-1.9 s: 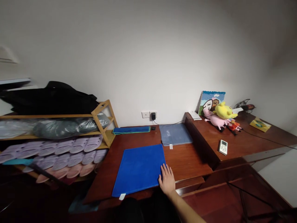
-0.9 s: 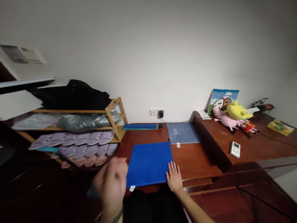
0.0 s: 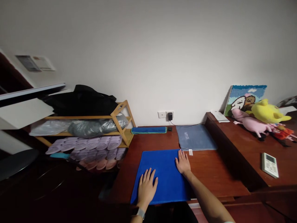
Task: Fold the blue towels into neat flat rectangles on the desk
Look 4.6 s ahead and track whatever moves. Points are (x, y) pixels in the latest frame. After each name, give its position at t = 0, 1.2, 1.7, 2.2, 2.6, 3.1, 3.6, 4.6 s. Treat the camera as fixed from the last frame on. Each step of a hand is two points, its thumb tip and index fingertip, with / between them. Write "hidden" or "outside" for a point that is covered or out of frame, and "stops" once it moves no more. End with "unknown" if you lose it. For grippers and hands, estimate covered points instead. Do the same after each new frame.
left hand: (156, 177)/(155, 169) (148, 157)/(146, 151) (177, 162)/(177, 154) (152, 165)/(148, 157) (150, 165)/(147, 157) (177, 168)/(176, 160) (150, 168)/(146, 160) (174, 176)/(171, 166)
right hand: (176, 158)/(179, 151) (177, 158)/(179, 151) (178, 159)/(180, 151) (177, 158)/(180, 151) (178, 161)/(180, 153) (178, 167)/(179, 158) (176, 165)/(179, 157) (178, 174)/(179, 164)

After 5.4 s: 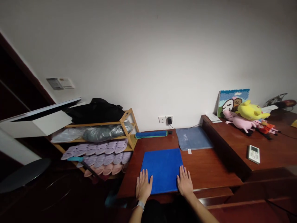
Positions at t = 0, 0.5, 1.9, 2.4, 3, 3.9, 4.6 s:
left hand: (151, 177)/(146, 170) (170, 175)/(168, 166) (157, 173)/(155, 166) (170, 176)/(167, 166) (151, 180)/(148, 169) (150, 168)/(150, 165) (173, 155)/(172, 148)
right hand: (178, 176)/(180, 167) (179, 176)/(181, 168) (178, 179)/(180, 170) (177, 179)/(179, 170) (175, 160)/(177, 154) (175, 154)/(177, 149) (176, 155)/(177, 149)

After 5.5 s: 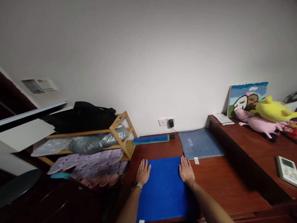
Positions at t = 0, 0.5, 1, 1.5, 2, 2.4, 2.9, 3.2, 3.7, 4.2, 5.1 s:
left hand: (150, 165)/(146, 159) (183, 172)/(180, 163) (158, 176)/(154, 166) unknown
right hand: (180, 165)/(181, 157) (181, 167)/(181, 158) (180, 165)/(182, 157) (181, 166)/(182, 158) (182, 178)/(183, 167) (183, 180)/(182, 168) (182, 179)/(184, 168) (182, 178)/(184, 168) (183, 188)/(185, 176) stops

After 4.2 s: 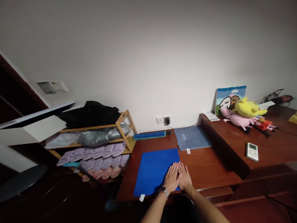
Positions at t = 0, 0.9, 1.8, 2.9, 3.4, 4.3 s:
left hand: (179, 174)/(177, 164) (147, 181)/(143, 171) (178, 183)/(176, 171) (146, 186)/(141, 175) (145, 187)/(141, 175) (176, 153)/(174, 148)
right hand: (176, 174)/(177, 164) (176, 173)/(178, 164) (176, 180)/(177, 170) (173, 157)/(175, 151) (172, 154)/(175, 149) (173, 156)/(174, 149)

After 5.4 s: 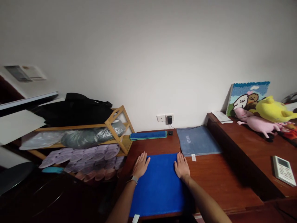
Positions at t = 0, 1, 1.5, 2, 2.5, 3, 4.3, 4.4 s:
left hand: (151, 159)/(148, 153) (148, 173)/(143, 163) (148, 172)/(144, 163) (179, 175)/(177, 164) (154, 177)/(150, 166) (148, 177)/(143, 167) (160, 186)/(156, 172) (154, 186)/(150, 172)
right hand: (176, 161)/(178, 153) (175, 161)/(178, 154) (177, 171)/(179, 162) (177, 173)/(177, 162) (177, 171)/(179, 162) (177, 171)/(180, 162) (178, 179)/(180, 168) (178, 179)/(180, 168)

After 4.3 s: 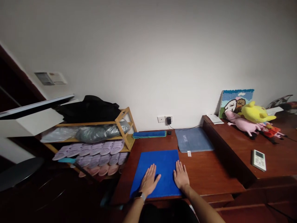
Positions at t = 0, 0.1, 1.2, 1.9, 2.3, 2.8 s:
left hand: (159, 176)/(156, 164) (154, 176)/(151, 165) (162, 178)/(159, 165) (146, 178)/(142, 168) (144, 178)/(140, 169) (167, 186)/(166, 173)
right hand: (175, 170)/(176, 162) (175, 170)/(176, 162) (175, 176)/(177, 167) (175, 176)/(177, 167) (175, 175)/(177, 166) (175, 182)/(177, 172)

